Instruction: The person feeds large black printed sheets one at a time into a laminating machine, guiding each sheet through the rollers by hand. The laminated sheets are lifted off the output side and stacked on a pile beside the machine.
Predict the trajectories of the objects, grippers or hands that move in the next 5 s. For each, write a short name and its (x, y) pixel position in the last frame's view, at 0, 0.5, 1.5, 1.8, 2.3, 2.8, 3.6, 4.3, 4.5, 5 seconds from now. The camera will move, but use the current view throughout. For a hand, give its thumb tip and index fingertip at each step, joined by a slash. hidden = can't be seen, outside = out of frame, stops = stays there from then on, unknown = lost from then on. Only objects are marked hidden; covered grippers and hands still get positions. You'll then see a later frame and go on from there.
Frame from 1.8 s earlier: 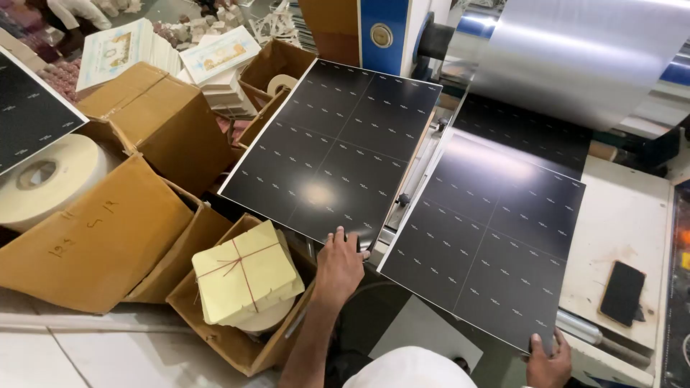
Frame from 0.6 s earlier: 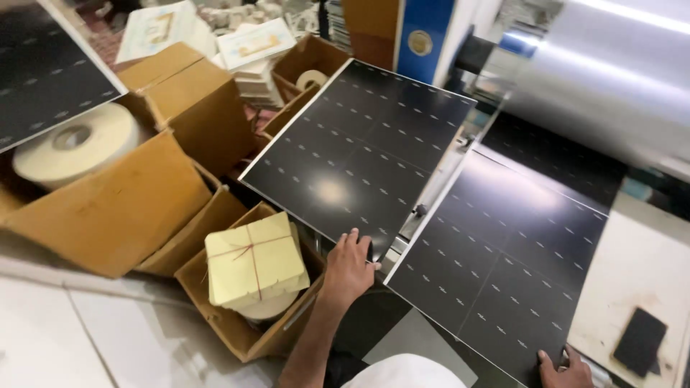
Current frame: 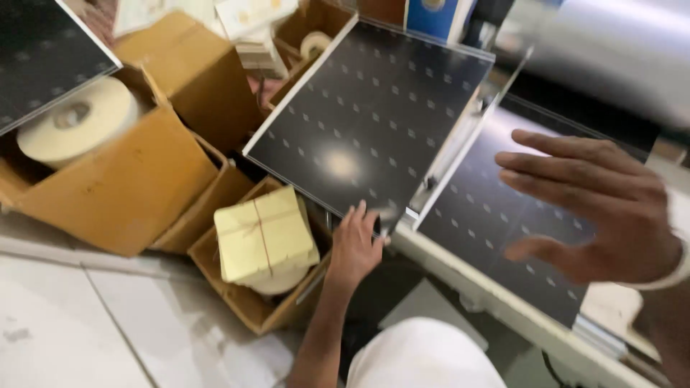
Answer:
black printed sheet: (372, 116) (372, 116) (516, 204) (531, 233) (524, 237) (540, 225) (687, 146) stops
black printed sheet: hidden hidden (392, 109) (392, 109) (392, 109) (392, 109) (397, 111) (482, 212) (544, 228) (524, 239)
left hand: (387, 235)/(375, 207) (385, 231)/(372, 208) (410, 239)/(409, 217) (386, 241)/(387, 209) (383, 229)/(389, 210) (385, 234)/(386, 212) (380, 215)/(387, 206) (435, 260)/(438, 243) (397, 249)/(400, 211) (393, 234)/(398, 213)
right hand: (504, 253)/(506, 182) (471, 238)/(456, 233) (553, 334)/(576, 319) (533, 352)/(558, 346) (523, 365)/(548, 356) (537, 345)/(572, 331) (504, 307)/(522, 297) (546, 329)/(557, 315) (557, 364)/(582, 355) (542, 356)/(565, 351)

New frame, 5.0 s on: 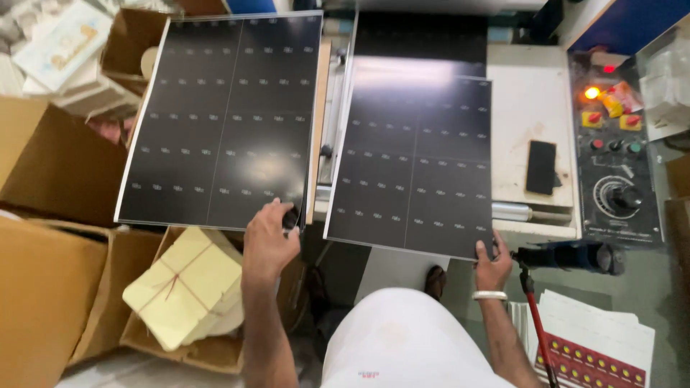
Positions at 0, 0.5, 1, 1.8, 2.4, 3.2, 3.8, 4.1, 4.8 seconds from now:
black printed sheet: (414, 158) (416, 149) (406, 182) (408, 138) (396, 52) stops
black printed sheet: (226, 115) (226, 115) (226, 115) (226, 115) (267, 146) (404, 155) (400, 153) (413, 164) (394, 165)
left hand: (293, 227)/(287, 205) (285, 232)/(283, 203) (286, 234)/(282, 204) (284, 235)/(279, 205) (390, 258)/(386, 243) (291, 222)/(287, 209) (291, 230)/(279, 214) (290, 228)/(287, 211) (290, 228)/(280, 209)
right hand: (478, 243)/(493, 228) (479, 241)/(493, 225) (478, 281)/(490, 261) (474, 199)/(496, 186) (395, 225)/(387, 223) (478, 233)/(493, 217) (477, 230)/(495, 215) (477, 249)/(492, 232) (472, 251)/(489, 227)

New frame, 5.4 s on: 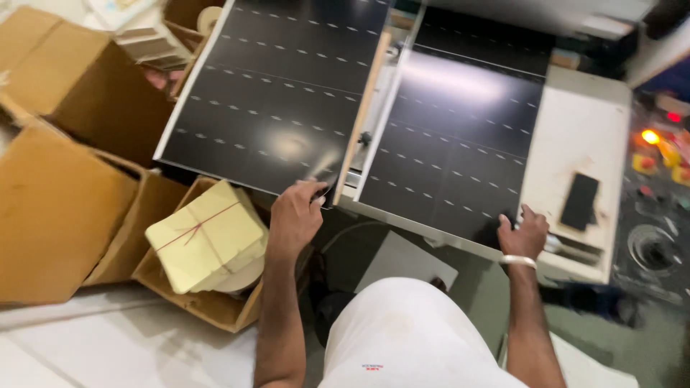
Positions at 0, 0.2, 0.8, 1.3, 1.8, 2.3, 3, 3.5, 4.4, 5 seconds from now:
black printed sheet: (453, 142) (481, 59) (481, 59) (481, 59) (481, 59) (481, 59) (481, 59) (481, 59) hidden hidden
black printed sheet: (282, 81) (229, 92) (438, 145) (452, 163) (452, 160) (452, 162) (453, 161) (459, 141) (504, 67) (504, 67)
black printed sheet: hidden hidden (281, 84) (281, 84) (281, 84) (281, 84) (281, 84) (281, 84) (357, 140) (459, 167)
left hand: (312, 197)/(315, 177) (307, 181)/(316, 164) (336, 213)/(324, 178) (318, 203)/(322, 186) (321, 213)/(322, 187) (320, 213)/(322, 187) (321, 211)/(324, 186) (321, 212)/(320, 187) (419, 254)/(419, 244) (331, 213)/(327, 185)
right hand: (502, 218)/(523, 207) (476, 214)/(484, 202) (521, 247)/(534, 230) (500, 266)/(516, 258) (497, 263)/(516, 251) (494, 269)/(511, 253) (498, 263)/(519, 241) (500, 222)/(524, 212) (447, 237)/(448, 225) (502, 266)/(520, 253)

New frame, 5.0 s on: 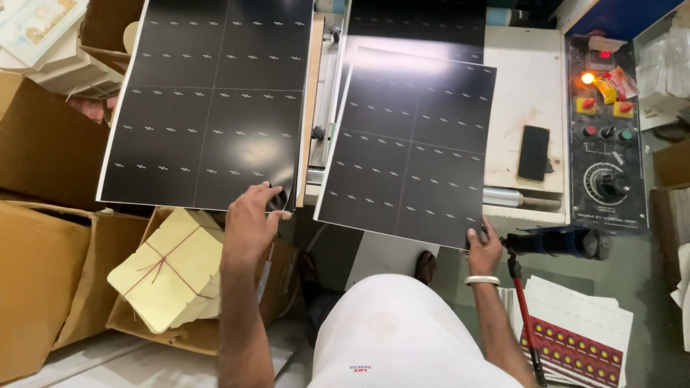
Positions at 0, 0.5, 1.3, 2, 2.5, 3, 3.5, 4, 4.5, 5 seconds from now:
black printed sheet: (411, 142) (412, 132) (395, 159) (399, 118) (412, 49) stops
black printed sheet: (212, 89) (219, 88) (212, 97) (212, 97) (208, 121) (354, 136) (411, 145) (409, 137) (403, 152) (401, 145)
left hand: (287, 216)/(278, 188) (272, 197)/(270, 192) (289, 228)/(278, 200) (285, 229)/(275, 202) (258, 190)/(268, 180) (310, 213)/(291, 190) (275, 202)/(270, 196) (289, 212)/(273, 197) stops
right hand: (472, 231)/(486, 214) (464, 227)/(483, 209) (467, 257)/(483, 235) (465, 193)/(482, 181) (415, 208)/(418, 196) (467, 210)/(472, 191) (468, 238)/(481, 223) (466, 227)/(482, 210) (461, 250)/(477, 230) (467, 237)/(483, 216)

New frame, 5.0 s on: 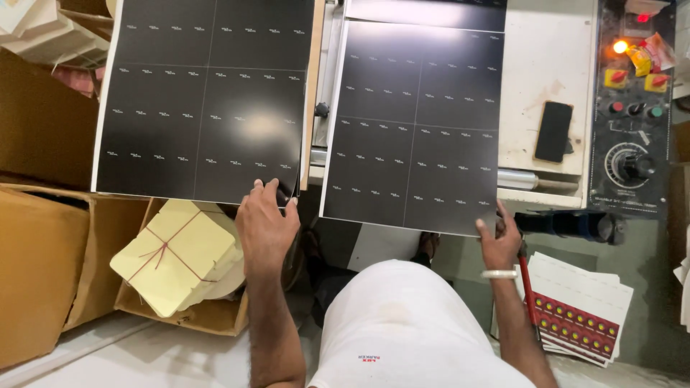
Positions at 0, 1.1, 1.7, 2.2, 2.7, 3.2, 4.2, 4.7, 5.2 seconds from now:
black printed sheet: (415, 125) outside outside outside outside outside outside hidden hidden
black printed sheet: (208, 68) (205, 61) (372, 119) (426, 124) (425, 114) (413, 150) (420, 85) (419, 70) (419, 70)
black printed sheet: hidden hidden (198, 68) (198, 68) (198, 68) (198, 68) (198, 68) (249, 87) (432, 93)
left hand: (291, 198)/(271, 178) (219, 164)/(219, 158) (324, 196)/(302, 172) (285, 184)/(276, 172) (294, 198)/(275, 176) (292, 201)/(272, 180) (288, 204)/(270, 179) (384, 216)/(375, 207) (278, 183)/(271, 165)
right hand: (479, 220)/(498, 198) (422, 195)/(427, 182) (487, 196)/(497, 174) (485, 220)/(499, 207) (481, 214)/(502, 196) (479, 254)/(498, 232) (479, 159)/(506, 141) (403, 190)/(391, 182) (503, 201)/(522, 179)

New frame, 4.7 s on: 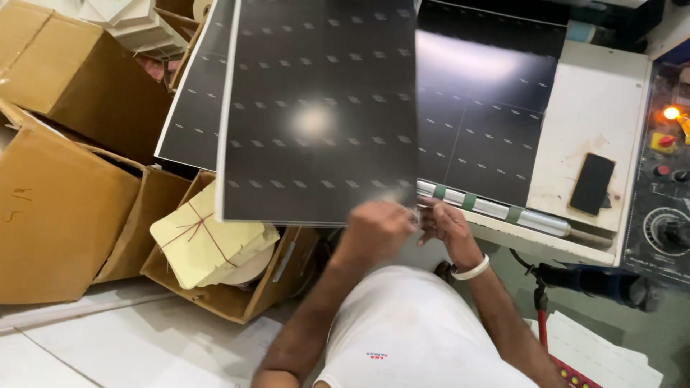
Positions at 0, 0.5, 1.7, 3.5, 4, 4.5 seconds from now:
black printed sheet: (321, 92) (472, 128) (451, 160) hidden (460, 91) (460, 91)
black printed sheet: (196, 97) (196, 97) (196, 97) (415, 109) hidden hidden
black printed sheet: hidden hidden hidden (236, 63) (236, 63) (221, 68)
left hand: (414, 229)/(407, 219) (319, 184)/(317, 166) (332, 208)/(328, 190) (307, 188)/(300, 170) (331, 207)/(319, 164) (313, 194)/(312, 184)
right hand: (432, 211)/(420, 203) (523, 243)/(545, 225) (495, 265)/(517, 248) (576, 195)/(590, 160) unknown

